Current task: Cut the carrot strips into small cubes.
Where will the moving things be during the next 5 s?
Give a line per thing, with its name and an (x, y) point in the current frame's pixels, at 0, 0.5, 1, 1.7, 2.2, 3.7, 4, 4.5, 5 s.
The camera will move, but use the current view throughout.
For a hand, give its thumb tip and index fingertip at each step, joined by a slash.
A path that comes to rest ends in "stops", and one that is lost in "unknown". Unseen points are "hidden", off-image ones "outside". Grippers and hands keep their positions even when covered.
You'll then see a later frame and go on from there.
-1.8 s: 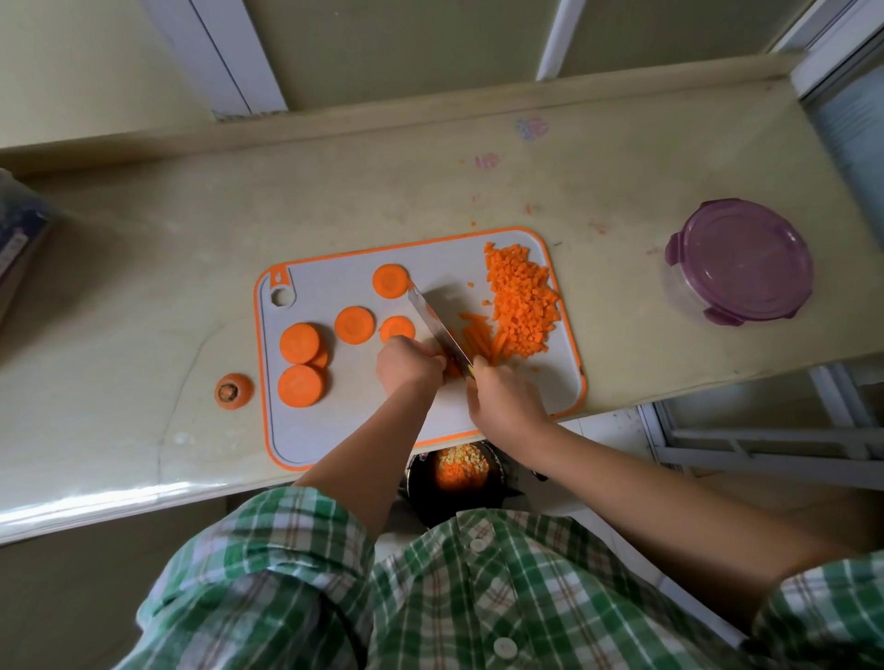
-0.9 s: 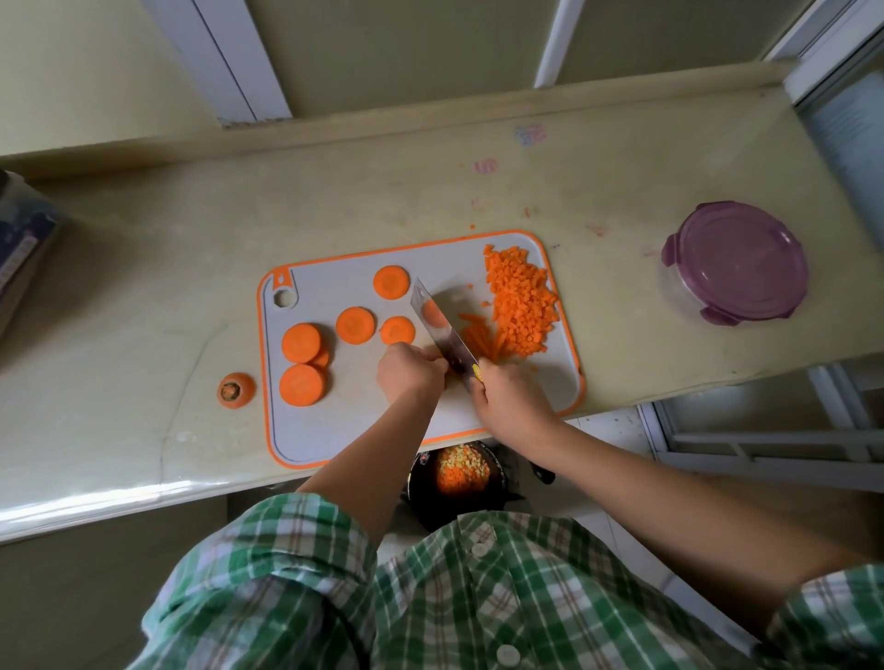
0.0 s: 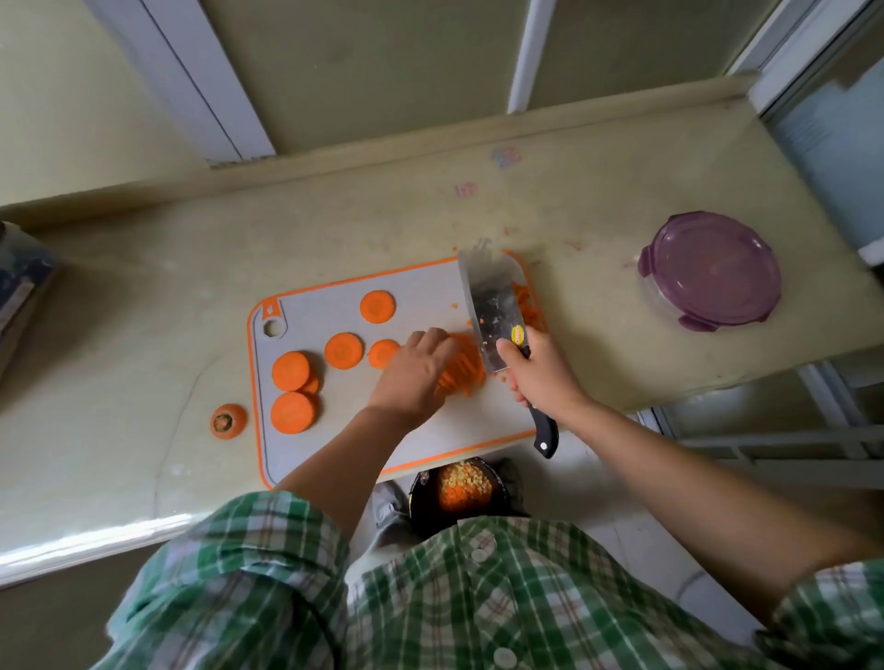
cleaver with black handle: (503, 329) (508, 324) (498, 328) (472, 346) (503, 326) (519, 310) (503, 310) (509, 311) (518, 309)
bunch of carrot strips: (460, 366) (462, 365) (457, 359) (438, 366) (459, 357) (459, 359) (435, 356) (461, 337) hidden
left hand: (433, 389)/(453, 349) (427, 384)/(451, 357) (430, 366)/(427, 348) (426, 372)/(422, 351) (441, 369)/(432, 339) (453, 354)/(466, 329) (430, 344)/(426, 326) (451, 335)/(451, 321) (469, 329)/(465, 319)
right hand: (502, 339)/(512, 355) (510, 347)/(520, 363) (503, 349)/(512, 363) (482, 368)/(500, 384) (508, 344)/(513, 362) (520, 331)/(529, 351) (507, 330)/(515, 350) (515, 335)/(519, 351) (520, 330)/(526, 351)

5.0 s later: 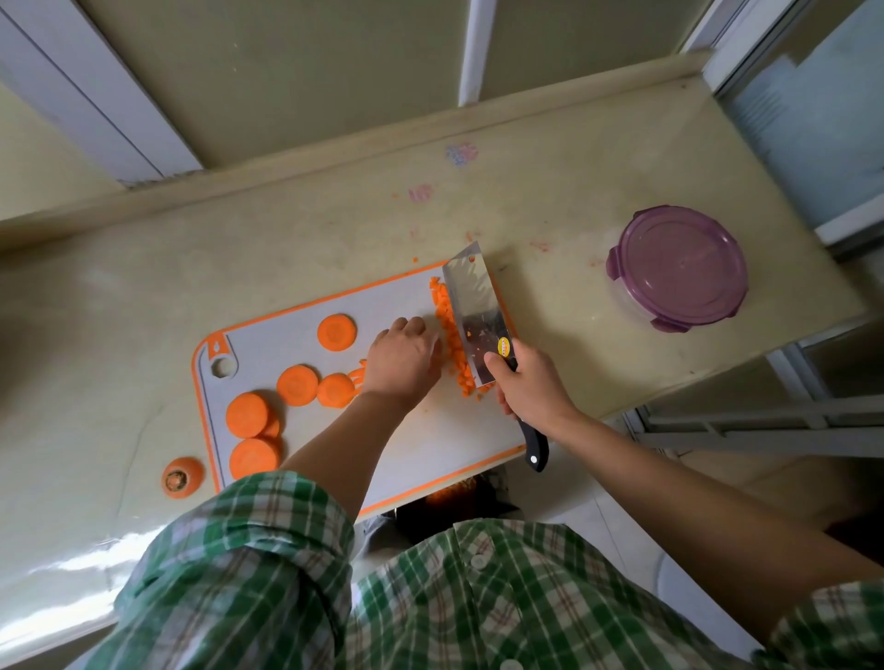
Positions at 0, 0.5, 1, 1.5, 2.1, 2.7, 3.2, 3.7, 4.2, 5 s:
cleaver with black handle: (486, 329) (484, 325) (486, 322) (490, 319) (442, 334) (459, 342) (450, 352) (461, 368) (456, 364) (445, 371)
bunch of carrot strips: hidden hidden hidden (389, 403) (389, 403) (386, 400) (384, 404) (424, 404) (419, 408) (430, 396)
bunch of carrot strips: hidden hidden hidden hidden (381, 355) (360, 381) (328, 455) stops
left hand: (438, 349)/(432, 338) (418, 344)/(414, 342) (428, 348)/(430, 327) (411, 376)/(422, 360) (362, 352)/(356, 352) (389, 387)/(375, 362) (376, 444)/(360, 403) (425, 425)/(406, 403) (383, 380)/(394, 368) (424, 416)/(415, 390)
right hand: (491, 350)/(499, 373) (490, 348)/(497, 369) (491, 345)/(502, 368) (495, 343)/(503, 365) (449, 354)/(459, 371) (467, 366)/(478, 378) (454, 376)/(468, 389) (470, 390)/(485, 407) (467, 385)/(484, 402) (462, 395)/(473, 405)

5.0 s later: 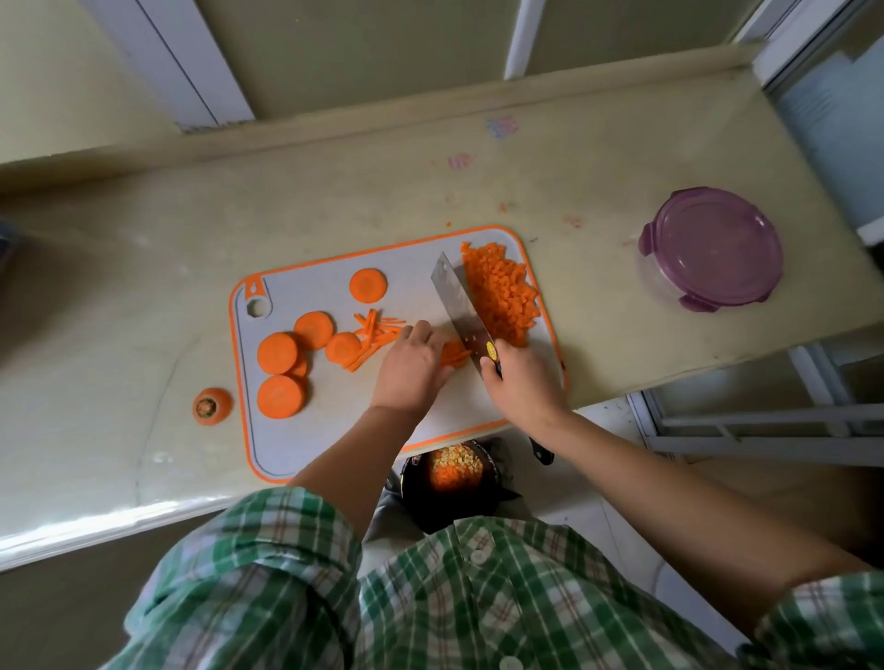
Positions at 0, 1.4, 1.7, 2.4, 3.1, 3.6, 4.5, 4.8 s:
cleaver with black handle: (471, 329) (466, 331) (460, 331) (460, 331) (463, 326) (452, 333) (467, 319) (461, 328)
left hand: (446, 374)/(439, 347) (445, 374)/(439, 369) (448, 375)/(441, 373) (444, 365)/(439, 356) (453, 369)/(436, 356) (445, 372)/(443, 366) (457, 362)/(443, 348) (448, 361)/(441, 356)
right hand: (485, 353)/(496, 364) (483, 352)/(488, 361) (478, 357)/(481, 367) (475, 354)/(480, 364) (477, 349)/(484, 358) (468, 359)/(472, 369) (482, 339)/(489, 345) (477, 352)/(481, 357)

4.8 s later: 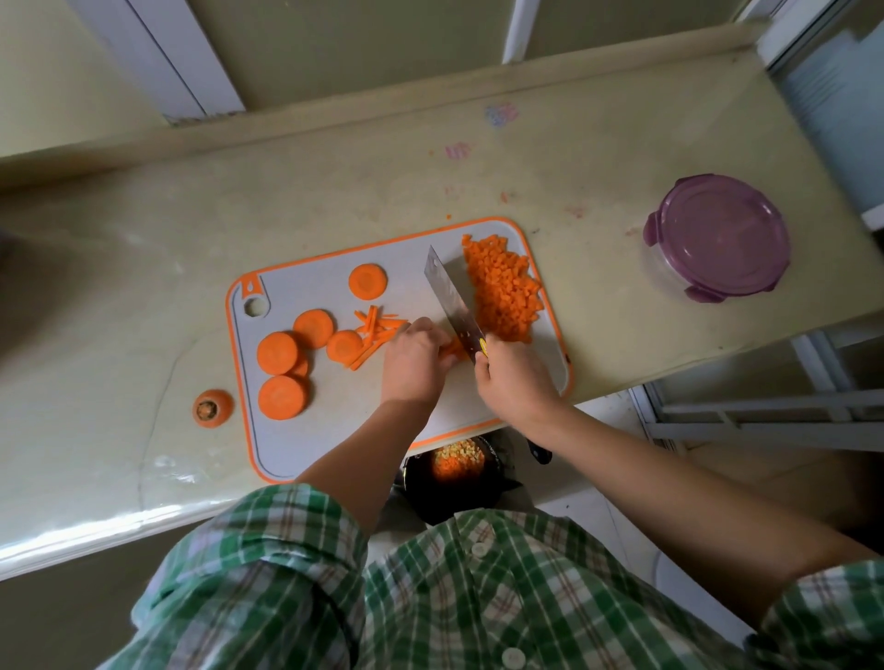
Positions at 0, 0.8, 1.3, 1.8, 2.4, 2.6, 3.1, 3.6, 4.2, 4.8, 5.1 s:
bunch of carrot strips: (452, 348) (451, 349) (450, 350) (451, 349) (444, 353) (450, 353) (449, 356) (448, 352) (445, 355) stops
left hand: (451, 357)/(444, 352) (452, 359)/(444, 354) (450, 361)/(442, 358) (450, 357)/(448, 349) (442, 360)/(447, 355) (434, 360)/(441, 359) (435, 354)/(440, 356) (431, 356)/(435, 354) (435, 354)/(439, 356) (426, 360)/(429, 359) (429, 363)/(434, 365)
right hand: (481, 348)/(485, 353) (481, 348)/(488, 355) (474, 357)/(481, 364) (480, 353)/(488, 360) (469, 347)/(476, 351) (478, 346)/(485, 352) (473, 355)/(480, 361) (475, 346)/(483, 355) (468, 354)/(476, 363) stops

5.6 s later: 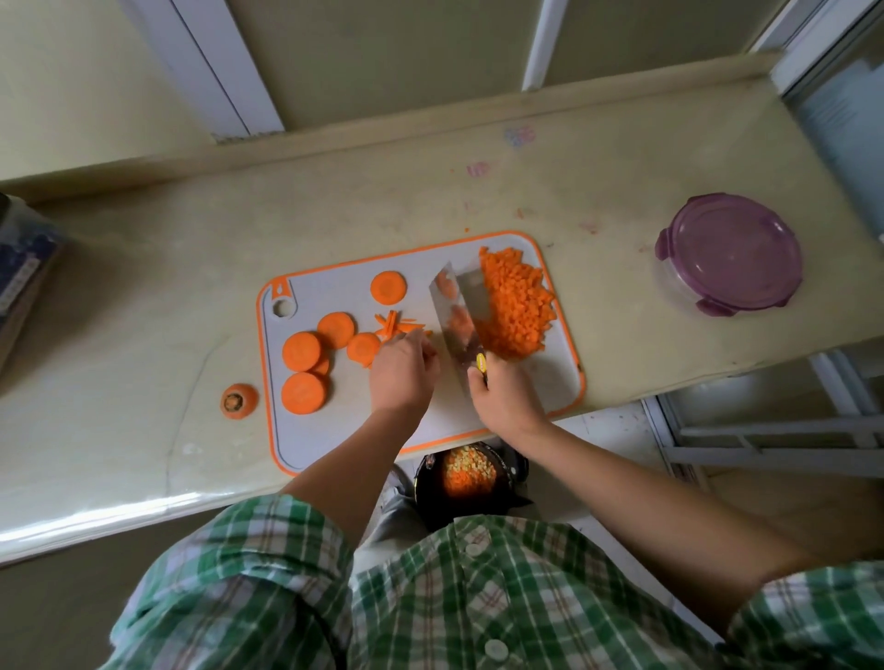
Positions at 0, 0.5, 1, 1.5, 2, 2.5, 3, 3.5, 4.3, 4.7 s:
cleaver with black handle: (463, 338) (493, 333) (477, 324) (483, 327) (482, 322) (487, 326) (488, 319) (492, 317) (488, 314) (480, 318)
bunch of carrot strips: (398, 327) (405, 332) (408, 330) (449, 337) (434, 341) (440, 342) (437, 344) (444, 340) stops
left hand: (428, 353)/(426, 354) (399, 343)/(380, 321) (400, 340)/(397, 322) (441, 342)/(439, 335) (408, 362)/(408, 336) (416, 346)/(406, 333) (419, 352)/(405, 333) (429, 323)/(401, 309) (400, 357)/(393, 338) (371, 387)/(370, 369)
right hand: (473, 364)/(480, 374) (500, 353)/(506, 364) (487, 346)/(501, 360) (493, 351)/(504, 363) (493, 345)/(508, 360) (497, 347)/(507, 359) (498, 342)/(512, 358) (501, 340)/(519, 354) (497, 338)/(514, 352) (489, 339)/(502, 354)

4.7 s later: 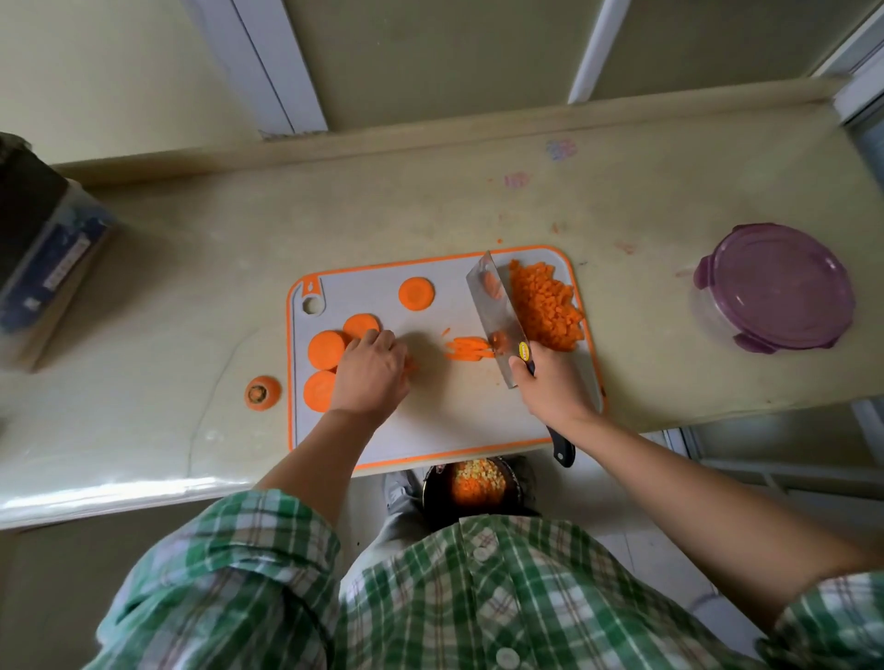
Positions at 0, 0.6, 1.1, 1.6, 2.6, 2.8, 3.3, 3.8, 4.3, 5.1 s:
cleaver with black handle: (506, 333) (508, 333) (523, 326) (499, 332) (484, 333) (491, 331) (488, 328) (483, 333) (485, 330) (485, 320)
left hand: (390, 391)/(391, 373) (410, 362)/(394, 355) (476, 339)/(468, 313) (463, 370)/(461, 350) (467, 369)/(461, 362) (470, 359)/(468, 350) (467, 354)/(467, 340) (471, 356)/(466, 340) (465, 355)/(465, 351) (468, 356)/(466, 351)
right hand: (513, 355)/(526, 371) (517, 355)/(527, 372) (530, 351)/(539, 370) (512, 355)/(520, 366) (501, 361)/(504, 368) (503, 357)/(510, 367) (502, 349)/(507, 359) (498, 360)/(505, 369) (497, 352)/(503, 361) (498, 342)/(503, 350)

